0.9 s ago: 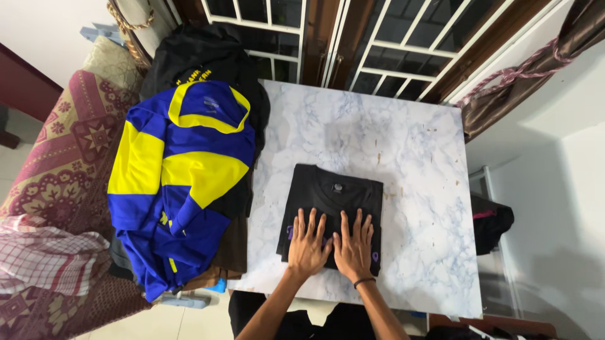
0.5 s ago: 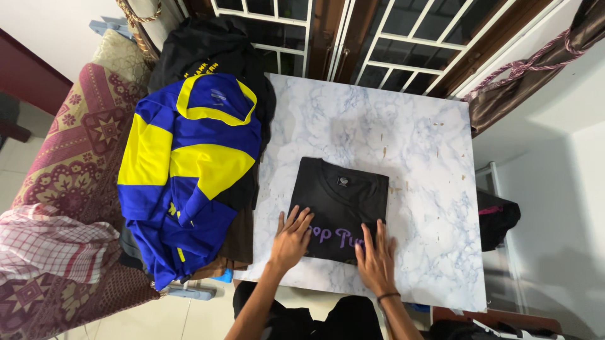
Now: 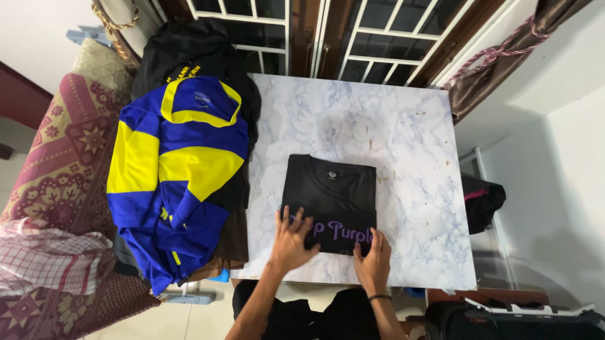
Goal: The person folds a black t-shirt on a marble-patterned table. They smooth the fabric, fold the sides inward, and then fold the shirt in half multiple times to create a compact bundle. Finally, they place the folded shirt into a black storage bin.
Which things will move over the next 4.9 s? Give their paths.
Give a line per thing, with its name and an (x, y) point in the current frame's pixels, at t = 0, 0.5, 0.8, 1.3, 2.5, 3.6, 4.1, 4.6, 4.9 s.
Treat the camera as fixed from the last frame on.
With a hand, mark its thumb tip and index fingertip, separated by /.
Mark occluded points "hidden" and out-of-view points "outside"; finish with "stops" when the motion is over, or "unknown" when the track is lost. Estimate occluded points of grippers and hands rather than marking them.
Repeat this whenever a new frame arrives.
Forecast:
black t-shirt with purple lettering: (329, 205) (329, 204) (336, 210) (345, 199) (371, 203) (385, 272) (417, 317) outside outside
left hand: (313, 246)/(309, 218) (336, 243)/(334, 226) (351, 249)/(349, 231) (352, 198)/(346, 190) (341, 216)/(320, 196) (353, 267)/(343, 257) (382, 313)/(373, 297) outside outside
right hand: (356, 245)/(371, 228) (379, 254)/(383, 248) (353, 230)/(353, 227) (368, 218)/(366, 214) (421, 213)/(423, 208) (413, 258)/(416, 256) (453, 307)/(457, 298) outside outside

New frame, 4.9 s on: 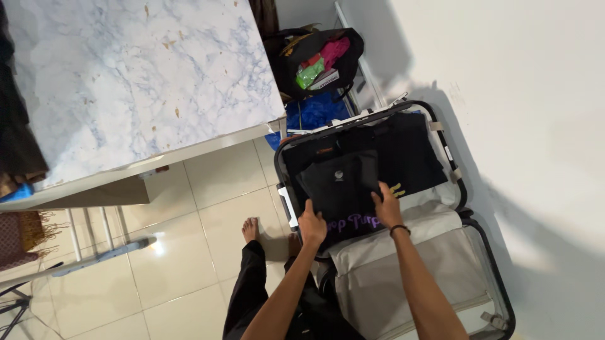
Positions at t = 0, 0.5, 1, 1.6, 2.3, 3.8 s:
left hand: (318, 214)/(311, 202) (321, 232)/(307, 198) (319, 235)/(325, 196) (342, 238)/(340, 229) (346, 213)/(322, 177) (169, 188)/(164, 177)
right hand: (373, 192)/(377, 181) (373, 198)/(375, 185) (339, 204)/(350, 180) (361, 224)/(358, 225) (346, 183)/(353, 163) (228, 163)/(223, 152)

